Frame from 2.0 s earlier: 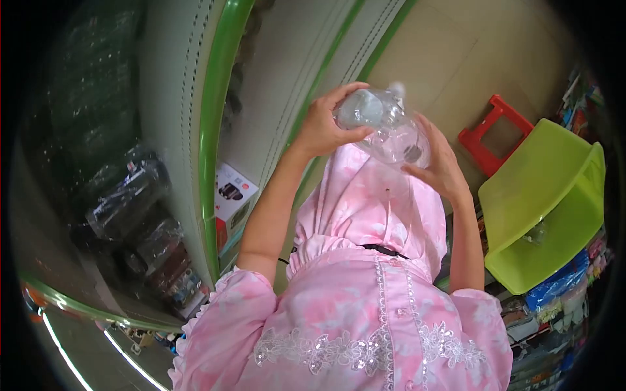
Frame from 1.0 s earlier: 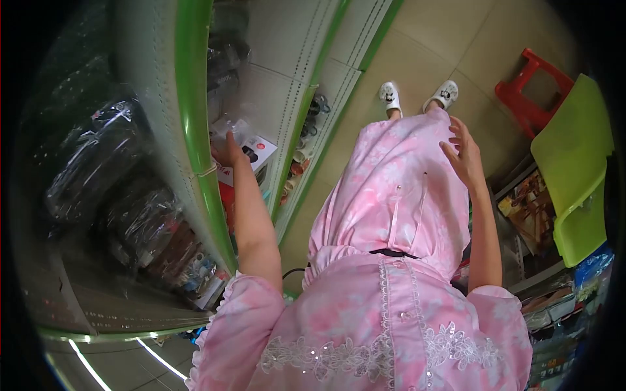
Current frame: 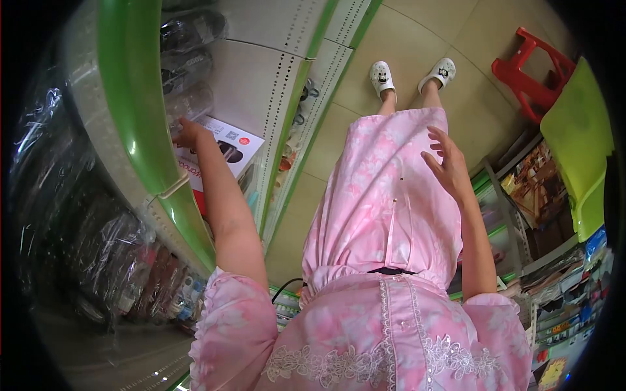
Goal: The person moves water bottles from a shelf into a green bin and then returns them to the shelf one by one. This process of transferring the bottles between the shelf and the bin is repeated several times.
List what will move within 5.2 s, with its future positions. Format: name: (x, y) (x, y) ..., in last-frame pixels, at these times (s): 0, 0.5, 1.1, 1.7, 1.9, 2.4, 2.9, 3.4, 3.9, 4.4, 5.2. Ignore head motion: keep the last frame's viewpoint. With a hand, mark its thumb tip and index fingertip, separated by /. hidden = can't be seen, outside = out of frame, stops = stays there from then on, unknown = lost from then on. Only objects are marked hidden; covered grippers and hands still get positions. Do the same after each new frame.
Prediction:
clear bottle with pale gray lid: (190, 106) (190, 107) (183, 144) hidden hidden hidden hidden hidden hidden hidden hidden
clear bottle with pinkish-beige lid: hidden hidden hidden (588, 170) (588, 170) (588, 170) (588, 170) (591, 169) (585, 178) (601, 234) (602, 221)
left hand: (182, 122)/(163, 142) (210, 118)/(183, 135) (356, 95)/(346, 76) (572, 136)/(568, 109) unknown
right hand: (424, 154)/(431, 128) (428, 155)/(437, 129) (472, 173)/(490, 151) (590, 214)/(597, 208) (595, 192)/(596, 187) (590, 129)/(575, 150) (585, 129)/(571, 147) (606, 172)/(606, 198) (598, 181)/(599, 198) (598, 278)/(596, 273) (591, 302)/(605, 249)

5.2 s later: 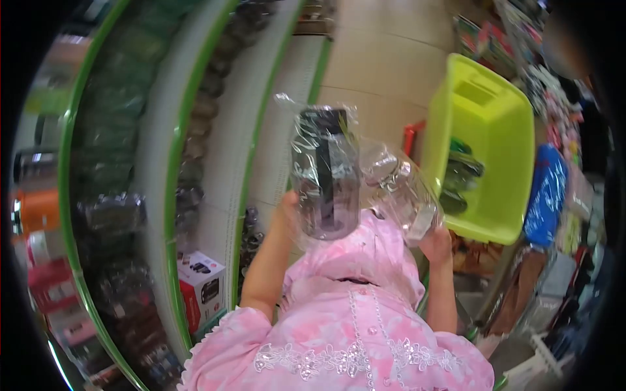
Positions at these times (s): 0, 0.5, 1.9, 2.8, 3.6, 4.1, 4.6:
wide gray bottle with black lid and strap: (325, 174) (247, 243) (250, 83) (233, 80) (229, 71) stops
clear bottle with pinkish-beige lid: (401, 192) (297, 246) (291, 72) (242, 55) (235, 52) stops
left hand: (293, 189)/(309, 182) (233, 257)/(251, 246) (251, 94)/(251, 90) (239, 81)/(229, 87) (239, 68)/(223, 79) (241, 73)/(222, 85) (276, 79)/(253, 82)
right hand: (438, 229)/(423, 199) (322, 269)/(319, 240) (294, 83)/(305, 69) (252, 65)/(253, 48) (266, 69)/(271, 59) (277, 77)/(281, 68) (304, 75)/(307, 66)

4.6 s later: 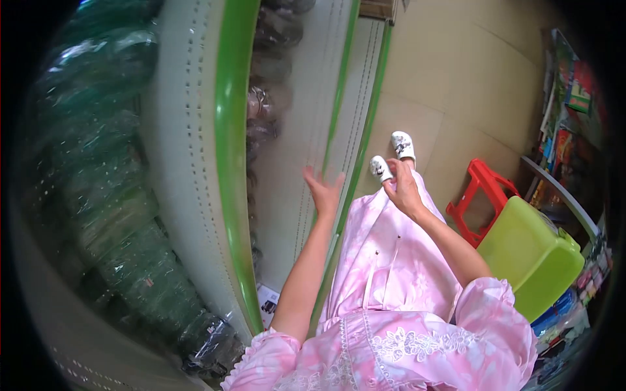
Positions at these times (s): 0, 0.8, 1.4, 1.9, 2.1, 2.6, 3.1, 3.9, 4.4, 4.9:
clear bottle with blue lid: hidden hidden (492, 301) (489, 282) (490, 283) (496, 292) (517, 332) (388, 340) (297, 300) (274, 224)
left hand: (340, 176)/(301, 168) (365, 280)/(365, 259) (431, 309)/(441, 293) (433, 313)/(442, 298) (432, 313)/(441, 298) (445, 315)/(454, 299) (483, 342)/(504, 330) (387, 330)/(388, 319) (299, 290)/(277, 287) (269, 215)/(245, 215)
right hand: (386, 185)/(390, 162) (423, 299)/(439, 293) (490, 302)/(493, 301) (491, 281)/(492, 285) (499, 282)/(497, 287) (500, 299)/(500, 297) (514, 350)/(519, 346) (400, 324)/(401, 322) (358, 314)/(361, 307) (395, 305)/(400, 297)

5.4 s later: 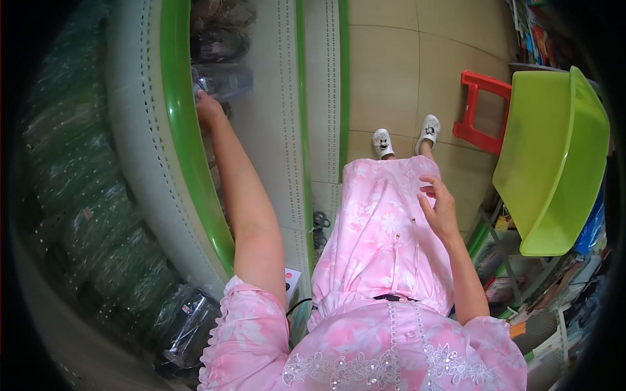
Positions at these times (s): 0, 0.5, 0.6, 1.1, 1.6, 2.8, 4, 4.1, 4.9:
green bottle with orange loop: (548, 151) (548, 151) (548, 151) (548, 151) (528, 142) (572, 185) (233, 122) (230, 115) (235, 128)
left hand: (209, 88)/(181, 100) (205, 88)/(182, 104) (210, 92)/(179, 113) (427, 161)/(407, 125) (476, 161)/(461, 127) (563, 204)/(551, 135) (237, 127)/(201, 127) (236, 121)/(202, 120) (243, 118)/(198, 115)

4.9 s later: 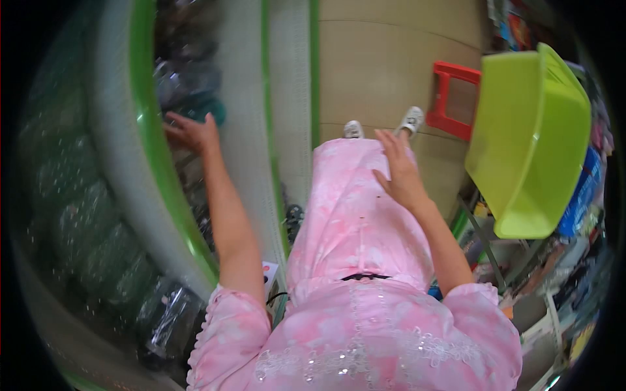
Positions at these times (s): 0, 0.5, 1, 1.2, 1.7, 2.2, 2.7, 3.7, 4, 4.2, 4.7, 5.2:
tall smoky bottle with black lid: (519, 159) (519, 159) (495, 151) (490, 148) (547, 169) (417, 172) (253, 188) (214, 136) (208, 143) (210, 144) (208, 145) (196, 163)
left hand: (208, 115)/(168, 114) (396, 154)/(401, 119) (425, 153)/(426, 125) (426, 157)/(426, 129) (442, 156)/(443, 121) (413, 209)/(357, 128) (256, 205)/(224, 201) (193, 150)/(180, 161) (189, 157)/(180, 169) (188, 159)/(181, 171) (193, 151)/(174, 165) (250, 153)/(213, 146)
right hand: (377, 171)/(381, 133) (530, 178)/(545, 173) (496, 140)/(496, 163) (492, 138)/(491, 161) (547, 172)/(545, 167) (431, 190)/(448, 143) (333, 197)/(310, 161) (383, 175)/(380, 138) (396, 176)/(394, 141) (398, 177)/(395, 142) (392, 186)/(388, 155) (442, 187)/(454, 164)

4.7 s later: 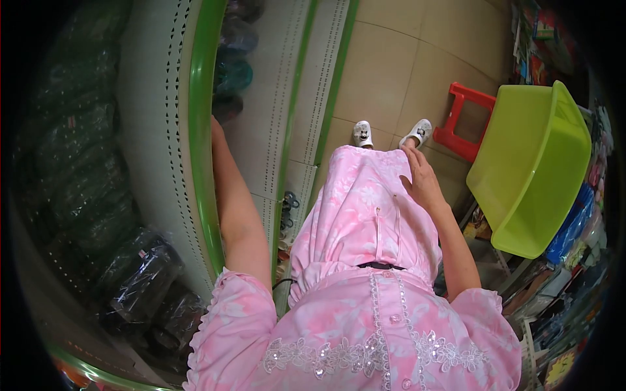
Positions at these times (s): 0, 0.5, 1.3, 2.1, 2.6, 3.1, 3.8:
tall smoky bottle with black lid: (227, 108) (216, 117) (216, 117) (216, 117) (216, 117) (216, 117) hidden
dark bottle with white lettering: (506, 199) (506, 199) (490, 192) (563, 203) (351, 237) (221, 150) hidden
left hand: (210, 110)/(187, 120) (273, 119)/(239, 103) (417, 162)/(417, 130) (497, 203)/(497, 143) (336, 238)/(304, 211) (215, 158)/(190, 164) (216, 151)/(192, 153)
right hand: (404, 178)/(406, 148) (453, 183)/(468, 162) (492, 179)/(483, 195) (529, 205)/(560, 187) (375, 232)/(349, 218) (381, 176)/(367, 144) (382, 167)/(367, 142)

